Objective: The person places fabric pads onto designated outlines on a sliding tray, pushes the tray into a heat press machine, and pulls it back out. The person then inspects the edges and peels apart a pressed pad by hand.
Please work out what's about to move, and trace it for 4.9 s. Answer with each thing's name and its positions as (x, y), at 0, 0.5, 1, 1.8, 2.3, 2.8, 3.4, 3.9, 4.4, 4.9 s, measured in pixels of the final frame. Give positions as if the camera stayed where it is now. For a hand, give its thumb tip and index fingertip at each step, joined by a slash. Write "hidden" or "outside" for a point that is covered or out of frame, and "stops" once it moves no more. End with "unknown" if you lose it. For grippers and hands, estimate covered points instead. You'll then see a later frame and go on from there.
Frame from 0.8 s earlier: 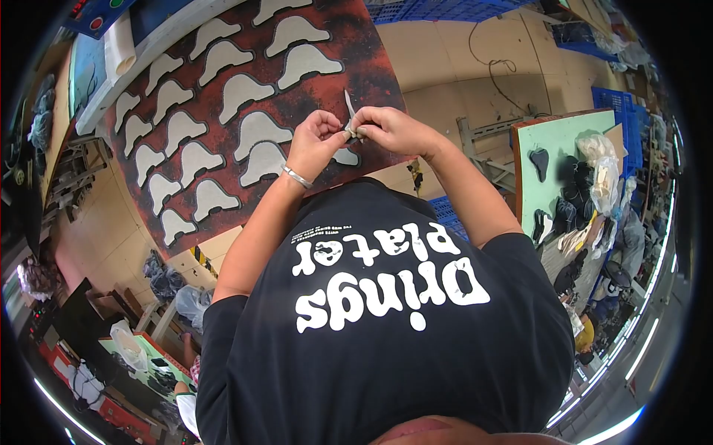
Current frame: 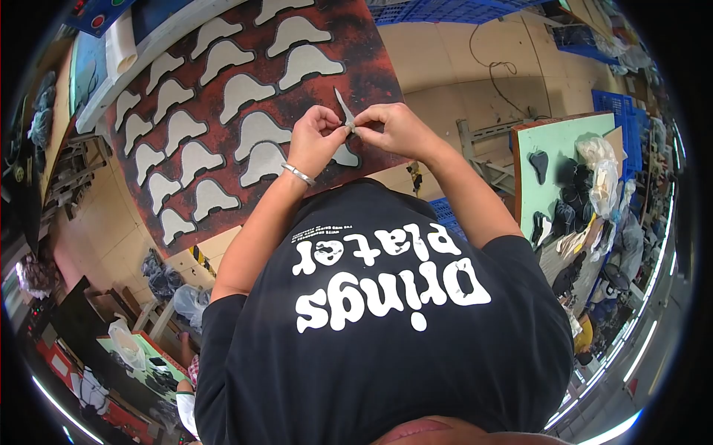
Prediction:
gray fabric pad with black backing: (348, 116) (348, 114) (350, 113) (359, 94) (346, 83) (325, 86) (339, 95) (337, 74) (349, 68) (333, 30)
left hand: (349, 129)/(337, 122) (350, 128)/(340, 119) (347, 116)/(350, 119) (361, 106)/(371, 108) (362, 104)/(369, 100) (344, 99)/(351, 99) (336, 90)/(336, 84) (339, 62)/(338, 54) (351, 40)/(348, 40) (318, 6)/(318, 11)
right hand: (362, 131)/(359, 124) (364, 127)/(362, 122) (367, 127)/(363, 121) (379, 134)/(382, 131) (374, 105)/(372, 102) (366, 93)/(356, 90) (358, 79)/(353, 68) (355, 58)/(355, 52) (361, 34)/(358, 32) (339, 12)/(328, 18)

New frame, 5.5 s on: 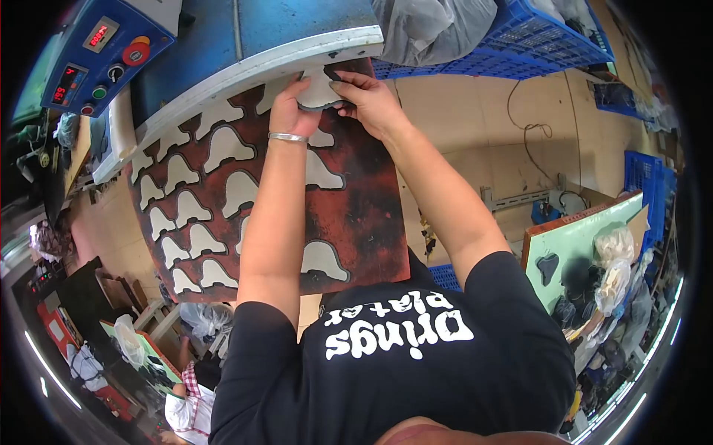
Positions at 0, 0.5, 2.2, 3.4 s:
gray fabric pad with black backing: (319, 90) (314, 93) (316, 95) (324, 149)
left hand: (306, 79)/(307, 67) (302, 88)/(299, 62) (302, 93)/(304, 69) (311, 148)/(313, 115)
right hand: (335, 85)/(330, 80) (331, 87)/(328, 83) (332, 92)/(331, 87) (342, 154)/(338, 144)

